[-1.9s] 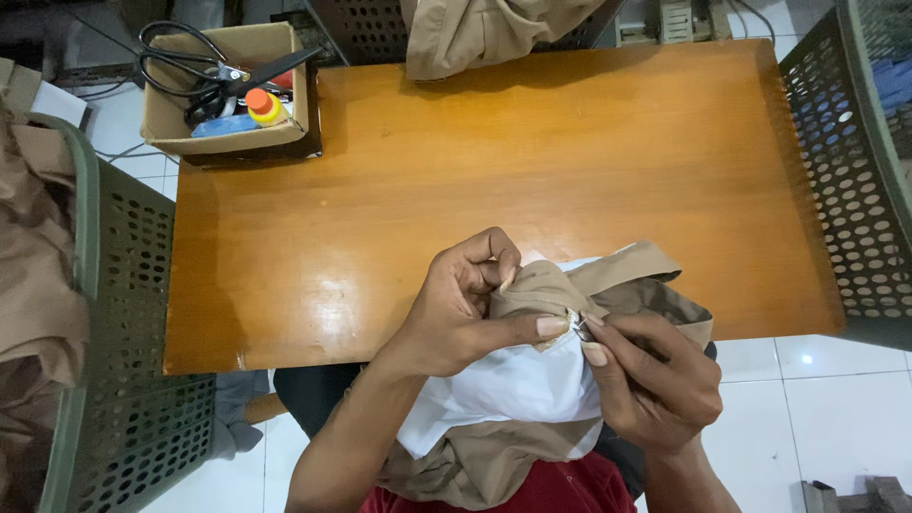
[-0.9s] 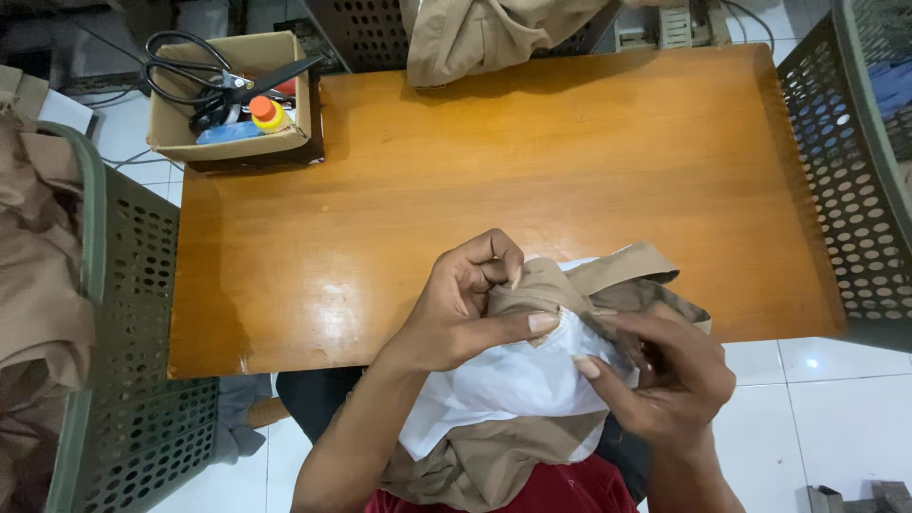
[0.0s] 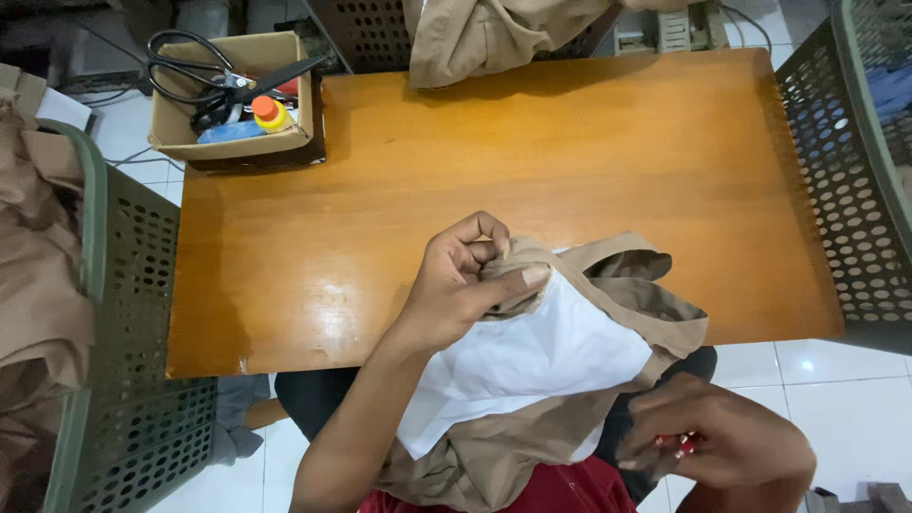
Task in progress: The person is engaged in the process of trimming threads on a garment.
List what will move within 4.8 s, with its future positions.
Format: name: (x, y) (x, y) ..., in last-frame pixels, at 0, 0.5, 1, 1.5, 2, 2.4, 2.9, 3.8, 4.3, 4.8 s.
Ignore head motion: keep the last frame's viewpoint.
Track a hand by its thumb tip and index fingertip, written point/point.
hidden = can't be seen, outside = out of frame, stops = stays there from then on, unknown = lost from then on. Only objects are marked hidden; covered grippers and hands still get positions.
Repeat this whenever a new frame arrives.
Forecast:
tan trousers with white pocket lining: (527, 363) (529, 366) (519, 362) (519, 361) (527, 364) (523, 369) (511, 386) stops
red thread snips: (678, 443) (665, 333) (644, 300) (658, 330) (716, 310) (695, 316) (672, 343) (628, 373) (610, 366) (604, 366)
left hand: (539, 275)/(498, 262) (544, 277)/(523, 268) (530, 278)/(529, 250) (526, 297)/(545, 278) (504, 250)/(500, 253) (461, 314)/(452, 320) (501, 350)/(509, 353) (532, 333)/(527, 349) (533, 338)/(534, 355) (535, 340)/(539, 353)
right hand: (630, 452)/(628, 467) (602, 321)/(618, 263) (581, 288)/(573, 264) (589, 320)/(583, 297) (649, 289)/(649, 270) (617, 307)/(624, 288) (595, 328)/(595, 328) (581, 370)/(595, 340) (575, 370)/(583, 346) (576, 370)/(583, 352)

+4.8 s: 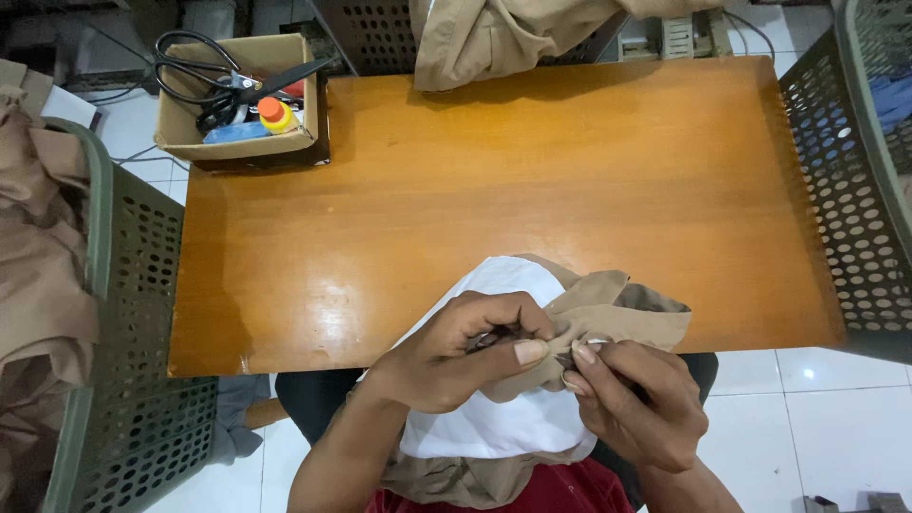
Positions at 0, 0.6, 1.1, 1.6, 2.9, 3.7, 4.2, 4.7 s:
red thread snips: (606, 370) (619, 372) (602, 369) (602, 369) (661, 350) (677, 339) (693, 357) (651, 339)
left hand: (537, 344)/(542, 357) (540, 343)/(536, 355) (537, 339)/(548, 351) (534, 339)/(548, 350) (489, 290)/(509, 286) (458, 281)/(460, 280) (471, 296)/(481, 282) (470, 288)/(478, 289)
right hand: (578, 375)/(585, 356) (584, 368)/(593, 345) (582, 367)/(591, 350) (577, 362)/(585, 353) (604, 347)/(601, 343) (629, 331)/(629, 324) (621, 314)/(654, 295) (598, 313)/(613, 329)

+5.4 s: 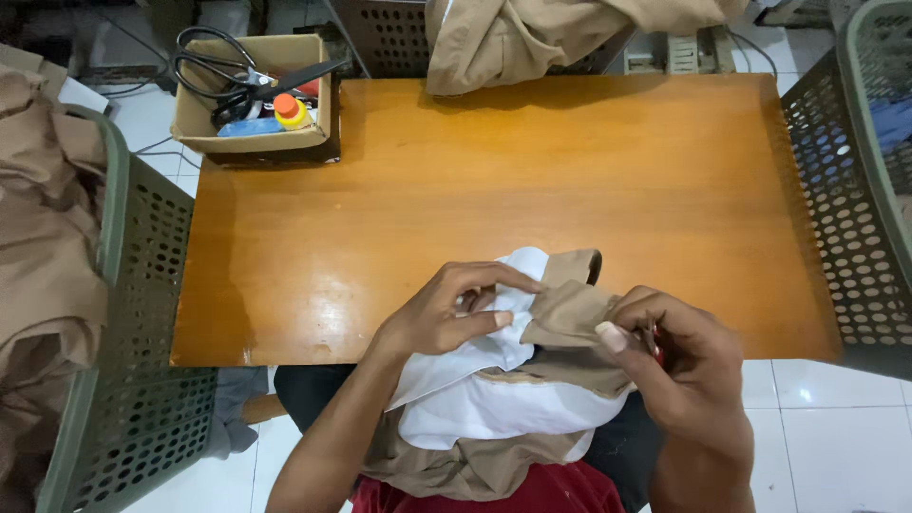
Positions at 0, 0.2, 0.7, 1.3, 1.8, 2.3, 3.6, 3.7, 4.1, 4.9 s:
red thread snips: (653, 342) (657, 344) (712, 327) (704, 308) (680, 301) (605, 376) (634, 356) (638, 350) (629, 350) (618, 351)
left hand: (513, 317)/(537, 293) (533, 358)/(597, 288) (530, 308)/(549, 242) (525, 313)/(541, 284) (523, 298)/(538, 280) (548, 318)/(564, 300) (546, 314)/(551, 286) (552, 318)/(558, 285) (555, 324)/(558, 288) (546, 293)/(548, 266)
right hand: (605, 330)/(619, 344) (611, 336)/(619, 351) (664, 312)/(667, 330) (661, 294)/(662, 309) (640, 276)/(647, 292) (560, 348)/(580, 316) (565, 331)/(591, 309) (571, 329)/(589, 316) (578, 323)/(587, 327) (601, 348)/(611, 314)

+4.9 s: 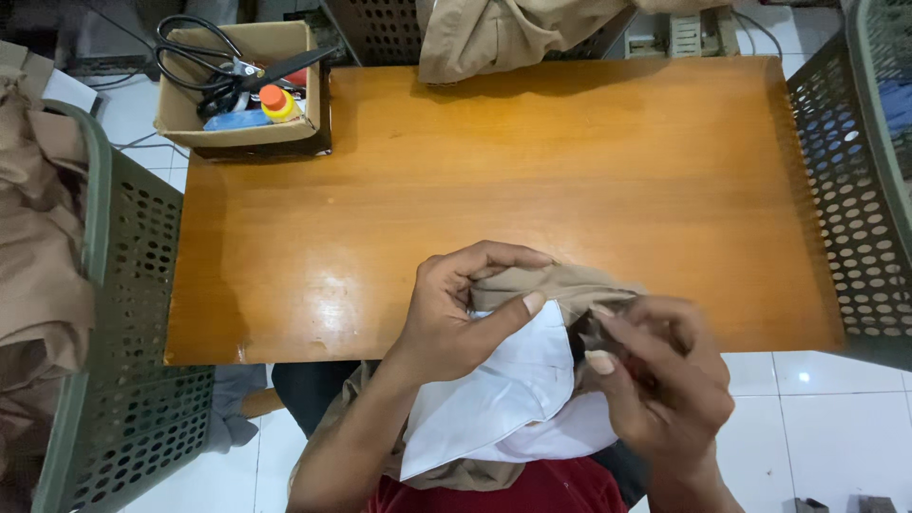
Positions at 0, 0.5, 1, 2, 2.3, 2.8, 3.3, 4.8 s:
tan trousers with white pocket lining: (502, 378) (512, 375) (510, 376) (511, 377) (506, 375) (509, 376) (506, 372) (510, 354)
red thread snips: (616, 353) (588, 331) (587, 331) (587, 333) (609, 351) (608, 343) (634, 324) (660, 378)
left hand: (540, 295)/(543, 266) (549, 296)/(550, 272) (548, 301)/(548, 278) (551, 306)/(552, 279) (537, 293)/(540, 267) (535, 297)/(538, 274) (527, 291)/(530, 269) (502, 246)/(507, 226)
right hand: (598, 350)/(609, 314) (585, 329)/(588, 312) (587, 334)/(587, 316) (581, 330)/(587, 318) (595, 345)/(611, 325) (553, 322)/(570, 298) (582, 298)/(582, 305) (605, 384)/(611, 385)

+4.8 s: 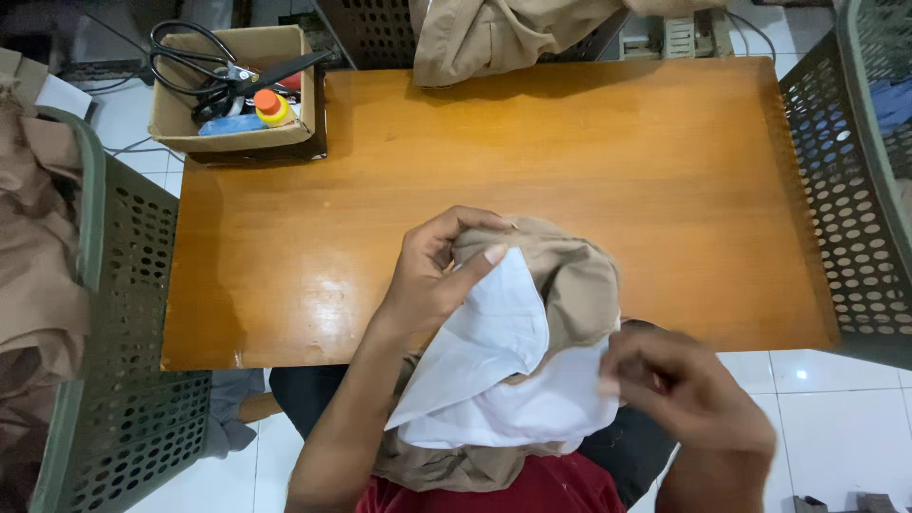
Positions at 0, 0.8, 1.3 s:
red thread snips: (656, 379) (577, 324) (583, 335)
left hand: (497, 249)/(502, 229) (507, 267)/(507, 240) (519, 291)/(513, 248)
right hand: (601, 386)/(607, 386) (536, 309)/(542, 289) (538, 317)/(547, 308)

